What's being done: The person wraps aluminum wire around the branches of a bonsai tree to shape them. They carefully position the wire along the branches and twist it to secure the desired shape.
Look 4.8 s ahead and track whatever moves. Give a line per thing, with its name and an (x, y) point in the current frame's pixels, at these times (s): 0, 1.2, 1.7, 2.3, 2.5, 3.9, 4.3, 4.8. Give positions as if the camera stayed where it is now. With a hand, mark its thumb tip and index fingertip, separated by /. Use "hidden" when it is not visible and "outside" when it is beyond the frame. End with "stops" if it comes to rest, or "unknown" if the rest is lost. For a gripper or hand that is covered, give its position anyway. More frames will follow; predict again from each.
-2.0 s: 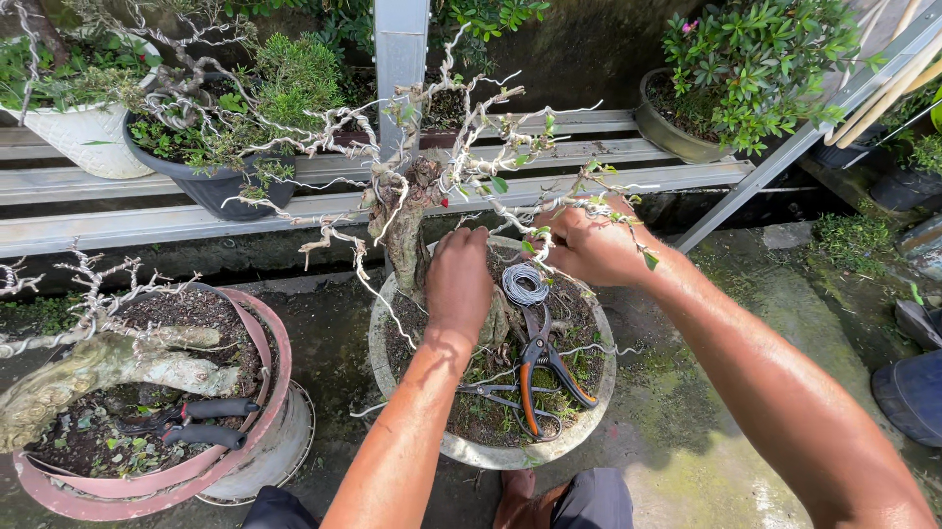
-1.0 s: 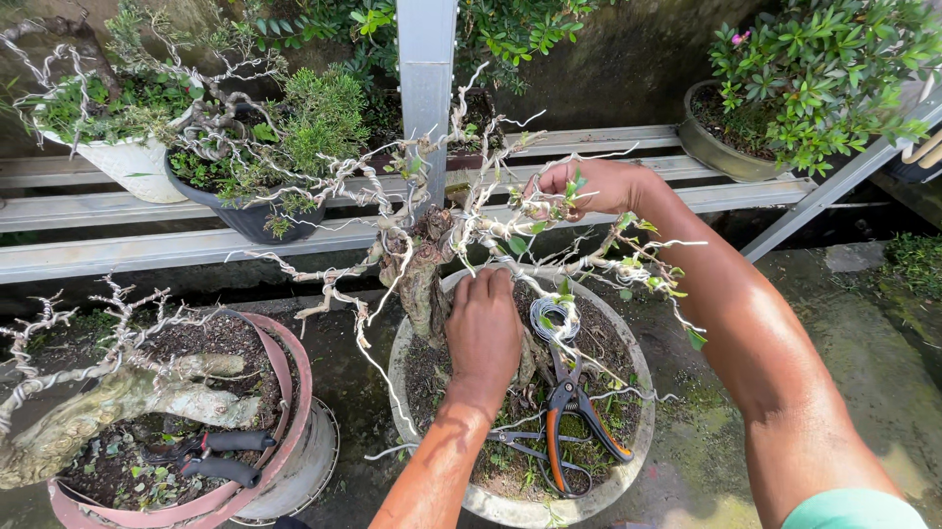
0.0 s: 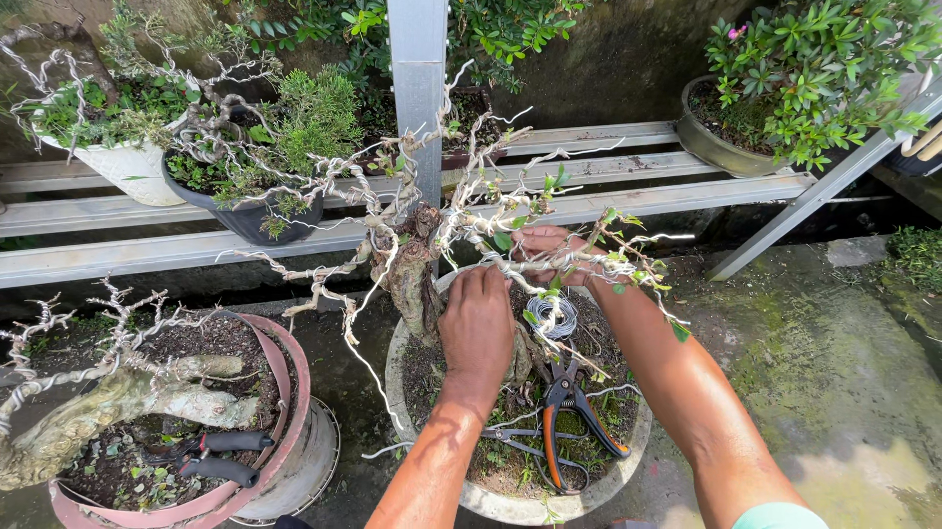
strand of aluminum wire: (518, 264) (536, 290) (541, 288) (544, 288) (545, 290) (548, 252) stops
left hand: (507, 283)/(496, 274) (507, 287)/(513, 268) (508, 281)/(513, 271) (513, 280)/(521, 267) (514, 281)/(520, 269) (529, 280)/(525, 284) stops
right hand: (521, 240)/(515, 246) (558, 310)/(539, 335) (555, 309)/(563, 335) (552, 327)/(570, 340) (553, 317)/(574, 321) (559, 210)/(558, 225) (572, 215)/(570, 227) (592, 229)/(597, 240)

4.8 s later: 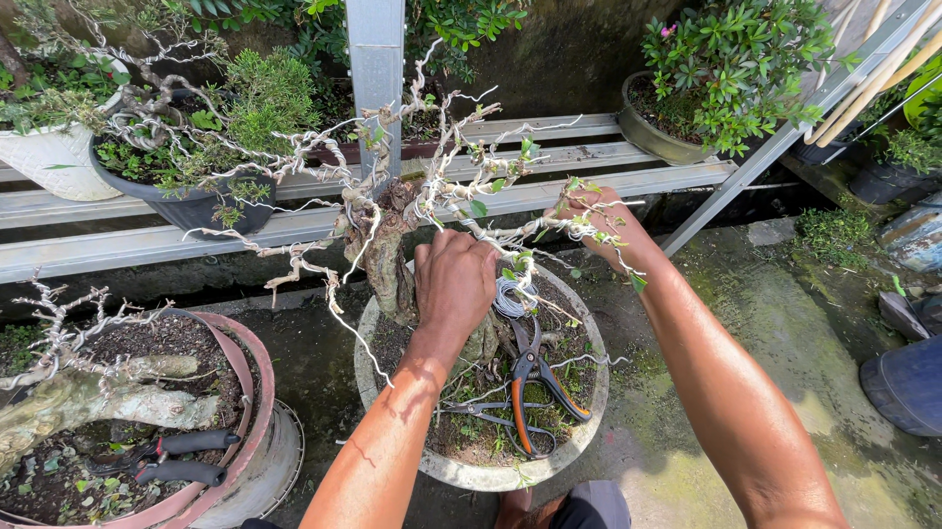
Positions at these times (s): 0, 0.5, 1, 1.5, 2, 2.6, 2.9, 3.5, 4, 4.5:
left hand: (496, 257)/(490, 261) (492, 261)/(487, 261) (488, 260)/(487, 258) (488, 248)/(482, 264) (488, 253)/(485, 263) (502, 229)/(492, 228) (514, 233)/(513, 229) (508, 235)/(494, 217) (509, 226)/(508, 225) (512, 221)/(507, 222)
right hand: (551, 208)/(556, 219) (561, 222)/(557, 237) (553, 220)/(545, 220) (550, 218)/(544, 221) (539, 201)/(540, 199) (531, 219)/(549, 220) (530, 220)/(549, 221) (534, 220)/(541, 222) (525, 213)/(543, 217) (561, 201)/(544, 204)

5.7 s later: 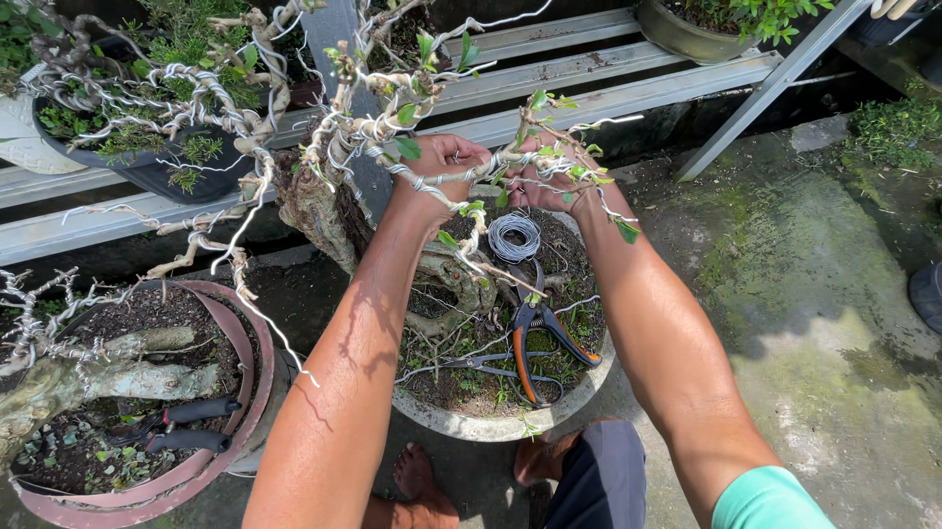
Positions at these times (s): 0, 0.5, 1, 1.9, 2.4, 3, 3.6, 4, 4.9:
strand of aluminum wire: (497, 166) (496, 165) (503, 175) (502, 206) (505, 197) (517, 159) stops
left hand: (487, 155)/(489, 151) (485, 158)/(486, 155) (486, 177)/(483, 138) (489, 170)/(474, 140) (488, 170)/(474, 142) (485, 171)/(475, 150) (496, 172)/(488, 150) (504, 173)/(489, 152) (504, 168)/(487, 144)
right hand: (524, 147)/(507, 158) (520, 169)/(508, 169) (523, 176)/(517, 182) (498, 242)/(501, 243) (513, 224)/(510, 231) (543, 164)/(541, 158) (528, 184)/(534, 151) (513, 166)/(527, 166) (548, 174)/(568, 182)

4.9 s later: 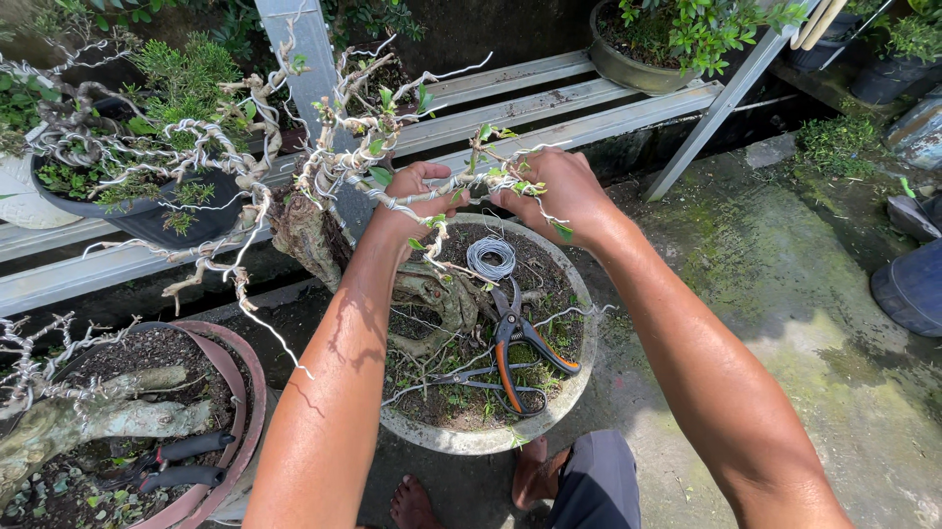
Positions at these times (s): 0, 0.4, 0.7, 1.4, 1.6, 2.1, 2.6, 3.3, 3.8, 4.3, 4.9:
strand of aluminum wire: (474, 181) (476, 181) (481, 184) (470, 186) (469, 188) (467, 187) (466, 186) (470, 190) (442, 222) (413, 223) (413, 223)
left hand: (466, 195)/(451, 175) (468, 197)/(449, 181) (469, 199)/(448, 182) (473, 205)/(452, 188) (469, 203)/(449, 188) (466, 198)/(443, 182) (466, 200)/(444, 184) (470, 198)/(441, 179) (414, 271)/(411, 242) (417, 272)/(389, 235) (400, 277)/(384, 235)
right hand: (500, 195)/(518, 201) (512, 178)/(513, 190) (505, 187)/(505, 189) (469, 211)/(500, 203) (472, 216)/(509, 219) (468, 205)/(496, 231) (473, 211)/(502, 227) (487, 207)/(499, 223) (468, 219)/(479, 210) (419, 214)/(441, 213) (432, 208)/(445, 216)

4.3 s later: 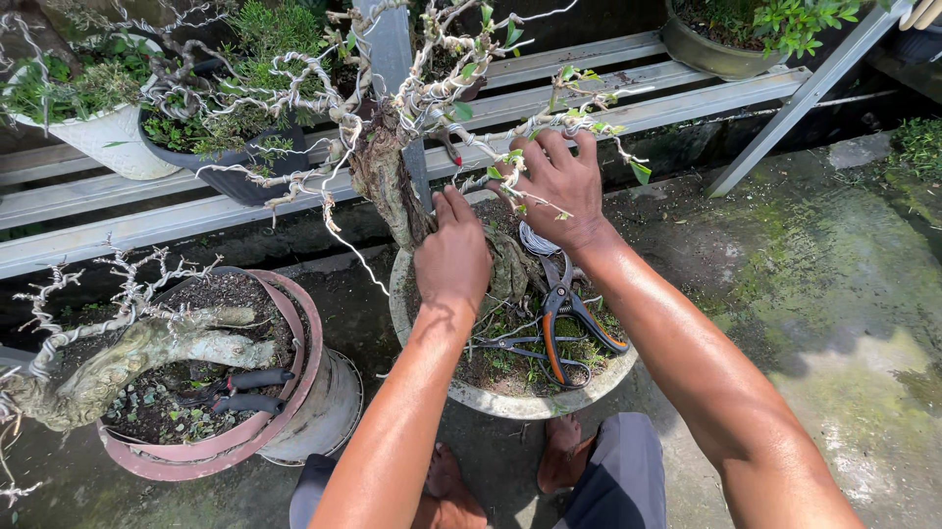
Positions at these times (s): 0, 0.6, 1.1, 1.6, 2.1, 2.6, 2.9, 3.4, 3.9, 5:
strand of aluminum wire: (478, 179) (478, 181) (473, 182) (478, 179) (509, 180) (521, 173) (526, 174) (528, 175) (526, 177) (517, 170)
left hand: (477, 230)/(453, 192) (460, 235)/(448, 193) (461, 234)/(448, 193) (459, 239)/(447, 192) (480, 215)/(474, 178) (479, 199)/(485, 168) (481, 196)/(490, 178) (492, 192)/(490, 182) (491, 202)/(488, 189) (502, 180)/(490, 175)
right hand: (487, 168)/(509, 169) (500, 164)/(512, 173) (489, 176)/(508, 175) (501, 195)/(509, 161) (545, 194)/(552, 173) (552, 202)/(556, 182) (558, 195)/(555, 189) (563, 191)/(560, 188) (556, 199)/(561, 195) (530, 176)/(546, 184)

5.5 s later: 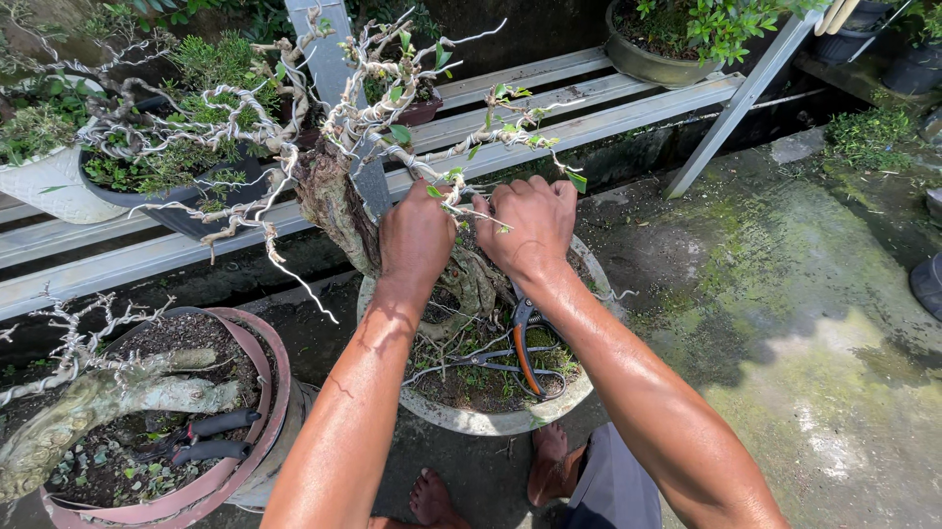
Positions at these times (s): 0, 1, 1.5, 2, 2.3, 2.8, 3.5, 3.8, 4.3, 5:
strand of aluminum wire: (465, 194) (482, 198) (497, 199) (497, 201) (496, 199) (499, 201) (494, 212) (494, 212) (490, 202) (489, 207)
left hand: (445, 210)/(448, 200) (448, 212)/(450, 206) (487, 194)/(498, 214) (493, 192)/(504, 213) (488, 188)/(502, 206) (488, 192)/(501, 211) (473, 186)/(497, 204) (474, 187)/(501, 205) (484, 209)/(501, 211) (485, 214)/(501, 212)
right hand: (477, 201)/(497, 210) (491, 240)/(499, 216) (499, 228)/(501, 219) (494, 219)/(506, 226) (501, 220)/(504, 220) (515, 222)/(507, 214) (504, 217)/(499, 211) (508, 227)/(503, 222) (507, 195)/(499, 193) (499, 199)/(494, 195)

